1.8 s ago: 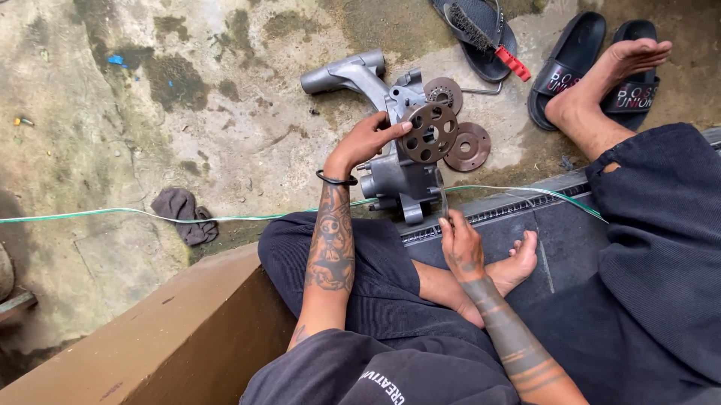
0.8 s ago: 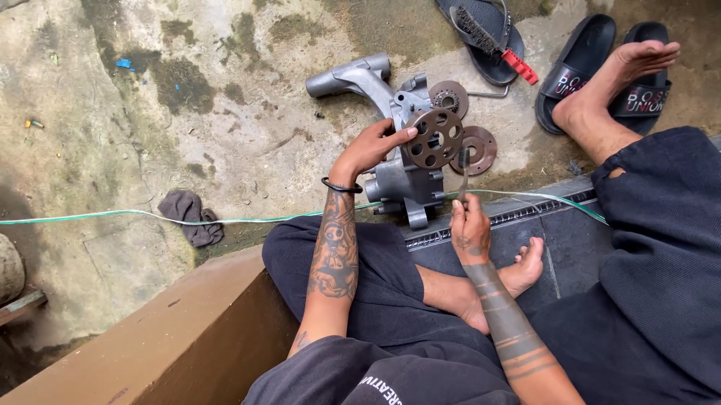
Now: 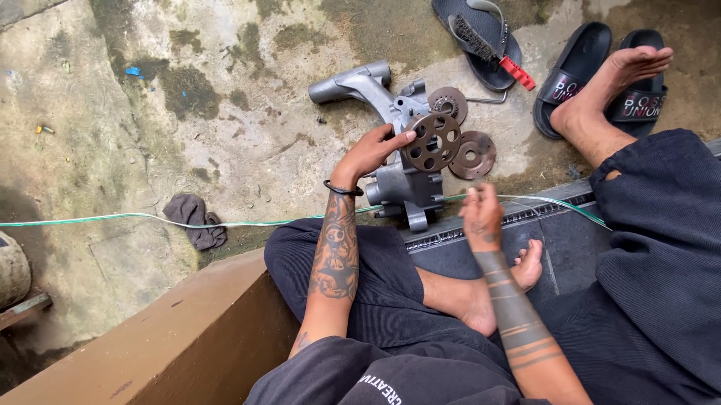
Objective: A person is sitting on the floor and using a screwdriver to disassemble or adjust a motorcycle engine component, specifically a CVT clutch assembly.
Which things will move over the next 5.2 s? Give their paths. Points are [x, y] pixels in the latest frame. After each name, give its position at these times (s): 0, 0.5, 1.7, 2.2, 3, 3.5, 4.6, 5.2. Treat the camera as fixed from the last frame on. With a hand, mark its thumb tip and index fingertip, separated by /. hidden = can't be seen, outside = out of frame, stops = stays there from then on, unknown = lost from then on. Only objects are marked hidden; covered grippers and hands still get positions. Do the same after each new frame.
slim flat metal hand tool: [475, 169] [464, 147] [444, 167] [450, 154] [436, 132] [434, 127] [447, 161] [436, 162]
left hand: [413, 135]/[394, 149] [414, 134]/[396, 147] [408, 134]/[392, 147] [407, 134]/[389, 147] [412, 134]/[395, 148] [411, 133]/[394, 146] [388, 121]/[395, 134] [386, 123]/[393, 136]
right hand: [469, 191]/[467, 188] [456, 177]/[455, 174] [440, 194]/[441, 192] [459, 178]/[459, 171] [458, 160]/[456, 151] [456, 149]/[455, 141] [459, 187]/[457, 178] [446, 190]/[444, 182]

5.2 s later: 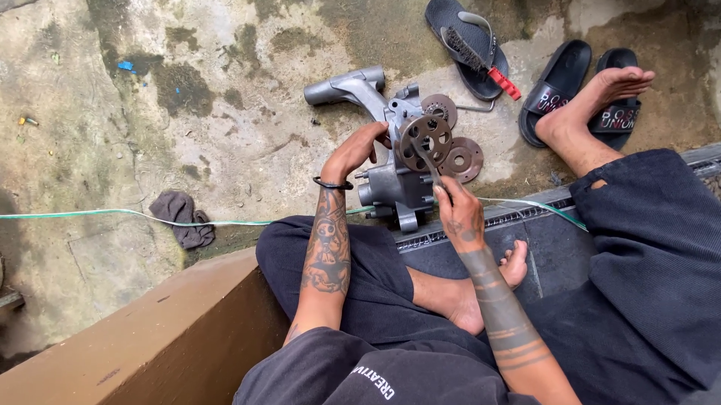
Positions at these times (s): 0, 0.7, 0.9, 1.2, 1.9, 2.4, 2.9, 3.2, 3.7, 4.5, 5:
slim flat metal hand tool: [428, 163] [434, 174] [438, 171] [437, 176] [437, 167] [419, 177] [427, 183] [438, 178] [448, 175] [443, 183] [442, 183]
left hand: [381, 125]/[387, 138] [397, 134]/[394, 144] [402, 134]/[395, 144] [407, 139]/[401, 142] [415, 144]/[405, 140] [414, 144]/[404, 140] [414, 145]/[404, 140] [414, 145]/[405, 140] [413, 145]/[404, 140] stops
right hand: [437, 191]/[436, 183] [440, 200]/[441, 193] [446, 198]/[445, 193] [442, 203]/[444, 195] [442, 195]/[443, 190] [429, 204]/[427, 199] [434, 206]/[433, 201] [444, 206]/[442, 202] [449, 200]/[448, 196] [446, 200]/[446, 193] [452, 200]/[453, 193]

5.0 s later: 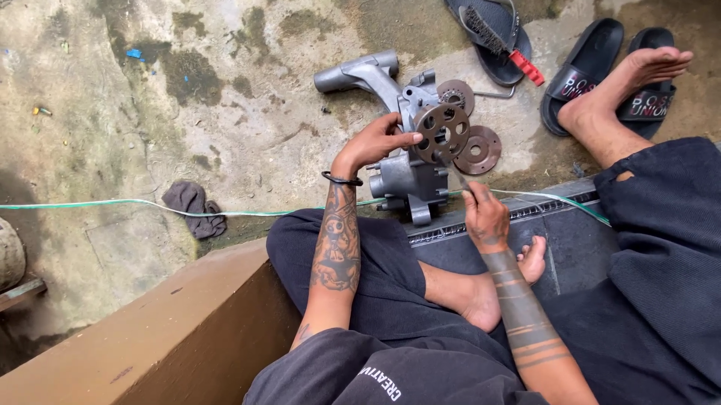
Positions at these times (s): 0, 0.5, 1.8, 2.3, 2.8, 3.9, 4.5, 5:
slim flat metal hand tool: [457, 174] [488, 143] [470, 104] [452, 107] [452, 107] [435, 133] [434, 145] [451, 161]
left hand: [424, 137]/[413, 132] [424, 137]/[413, 131] [419, 141]/[405, 132] [418, 140]/[404, 130] [416, 141]/[403, 130] [401, 138]/[393, 128] [399, 135]/[392, 128] [399, 125]/[398, 129]
right hand: [467, 192]/[468, 185] [491, 169]/[488, 163] [490, 115]/[494, 113] [478, 115]/[484, 112] [474, 112]/[485, 109] [455, 123]/[468, 116] [450, 141]/[464, 135] [467, 185]/[469, 179]

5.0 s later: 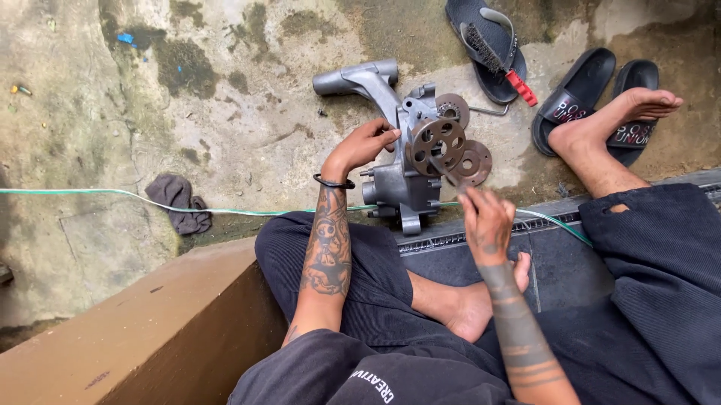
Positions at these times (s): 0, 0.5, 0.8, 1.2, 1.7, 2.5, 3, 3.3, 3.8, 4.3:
slim flat metal hand tool: [445, 173] [434, 169] [438, 182] [439, 184] [433, 179] [435, 183] [452, 186] [435, 152] [477, 150] [443, 126]
left hand: [397, 134]/[395, 137] [400, 134]/[395, 139] [409, 130]/[401, 140] [412, 130]/[404, 141] [409, 134]/[407, 148] [407, 125]/[411, 142] [412, 136]/[408, 151] [404, 139]/[404, 152] [409, 164]/[407, 159] [417, 161]/[420, 162]
right hand: [459, 198]/[462, 192] [443, 196]/[447, 190] [446, 205]/[448, 202] [447, 207]/[447, 203] [437, 202]/[440, 198] [445, 208]/[448, 204] [457, 212]/[459, 207] [445, 183]/[447, 179] [484, 164]/[490, 157] [475, 120]/[476, 111]

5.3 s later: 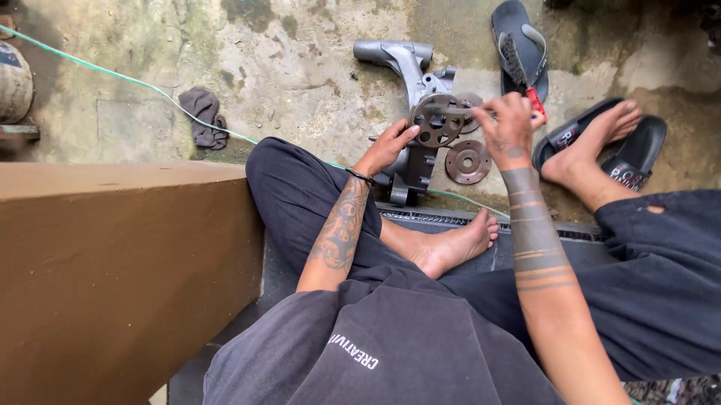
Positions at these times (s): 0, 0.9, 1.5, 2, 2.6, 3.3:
slim flat metal hand tool: [451, 111] [437, 113] [449, 111] [476, 93] [454, 110] [440, 112]
right hand: [476, 108]/[486, 110] [463, 108]/[472, 114] [474, 107]/[483, 112] [490, 101]/[497, 107] [468, 110]/[476, 114] [456, 111]/[465, 114]

